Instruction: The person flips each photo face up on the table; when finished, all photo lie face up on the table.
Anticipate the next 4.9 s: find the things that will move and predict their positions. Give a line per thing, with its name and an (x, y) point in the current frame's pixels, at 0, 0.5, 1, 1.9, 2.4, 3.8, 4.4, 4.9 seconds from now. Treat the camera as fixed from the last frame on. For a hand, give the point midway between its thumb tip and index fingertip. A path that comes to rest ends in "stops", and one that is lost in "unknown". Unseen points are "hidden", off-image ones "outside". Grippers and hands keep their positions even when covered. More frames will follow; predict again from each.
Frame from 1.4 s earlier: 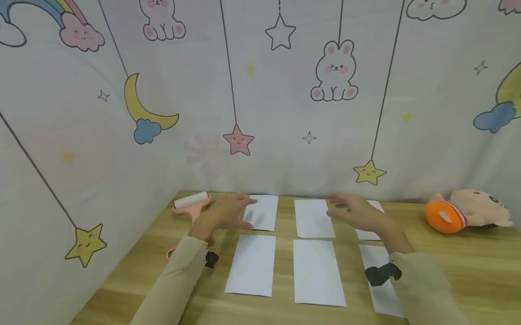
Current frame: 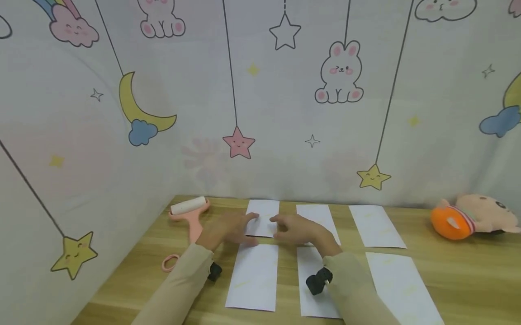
sunset photo with white back: (263, 218) (263, 218) (264, 218) (265, 213) (272, 210) (272, 214) (268, 216) (267, 217)
left hand: (254, 228) (254, 226) (254, 224) (257, 222) (263, 215) (260, 209) (251, 216) (247, 220)
right hand: (268, 227) (268, 227) (269, 226) (272, 217) (277, 200) (268, 217) (268, 222) (270, 221)

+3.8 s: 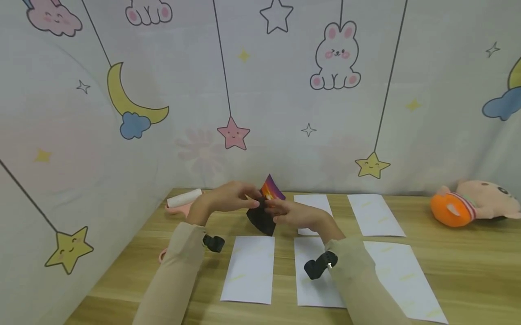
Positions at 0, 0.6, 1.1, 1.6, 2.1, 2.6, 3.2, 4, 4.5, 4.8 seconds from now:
left hand: (256, 201) (247, 209) (243, 213) (243, 215) (246, 213) (256, 210) (273, 209) (295, 213) (298, 218) (299, 220)
right hand: (264, 210) (264, 214) (267, 214) (268, 213) (269, 210) (277, 207) (303, 209) (319, 207) (322, 206) (324, 208)

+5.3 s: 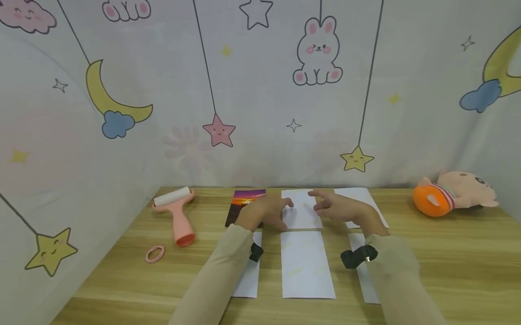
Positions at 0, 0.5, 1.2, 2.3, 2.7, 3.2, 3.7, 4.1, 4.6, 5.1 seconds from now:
dog photo with white back: (301, 209) (301, 209) (301, 209) (301, 208) (301, 208) (301, 206) (300, 205) (299, 202) (294, 204) (290, 208)
left hand: (286, 217) (285, 217) (282, 216) (283, 217) (282, 215) (283, 215) (292, 213) (299, 207) (296, 205) (293, 199)
right hand: (307, 203) (308, 205) (312, 205) (310, 206) (309, 206) (311, 198) (310, 197) (309, 191) (304, 193) (295, 200)

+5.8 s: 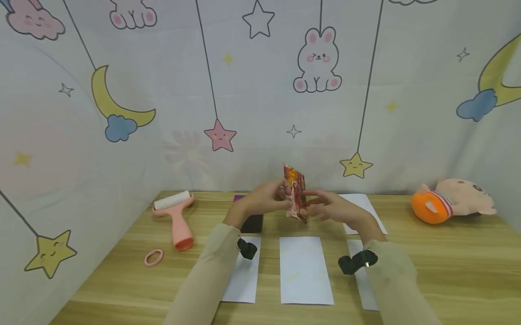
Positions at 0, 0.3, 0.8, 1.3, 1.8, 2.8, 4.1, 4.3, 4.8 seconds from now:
dog photo with white back: (296, 194) (301, 195) (302, 202) (301, 212) (301, 214) (304, 210) stops
left hand: (286, 200) (287, 201) (286, 208) (286, 220) (285, 221) (300, 217) (344, 214) (345, 215) (349, 219)
right hand: (300, 200) (307, 197) (310, 202) (310, 209) (310, 210) (324, 204) (362, 205) (362, 206) (363, 210)

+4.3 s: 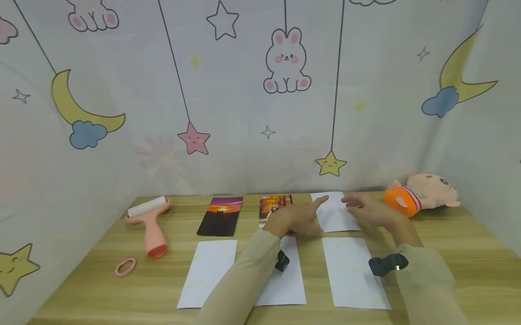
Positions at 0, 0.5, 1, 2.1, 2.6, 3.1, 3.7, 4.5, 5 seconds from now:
man's portrait photo with white back: (335, 211) (335, 211) (335, 211) (332, 210) (334, 212) (335, 205) (331, 204) (325, 205) (330, 215)
left hand: (320, 213) (324, 218) (325, 220) (322, 216) (320, 215) (323, 217) (327, 197) (315, 197) (314, 207)
right hand: (336, 204) (338, 208) (338, 211) (337, 211) (339, 209) (341, 204) (332, 190) (326, 199) (326, 212)

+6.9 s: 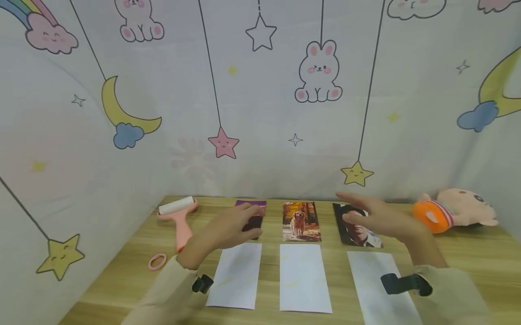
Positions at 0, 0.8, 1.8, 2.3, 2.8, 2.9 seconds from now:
left hand: (259, 223) (223, 245) (226, 266) (227, 269) (231, 278) (231, 278)
right hand: (332, 205) (270, 222) (254, 259) stops

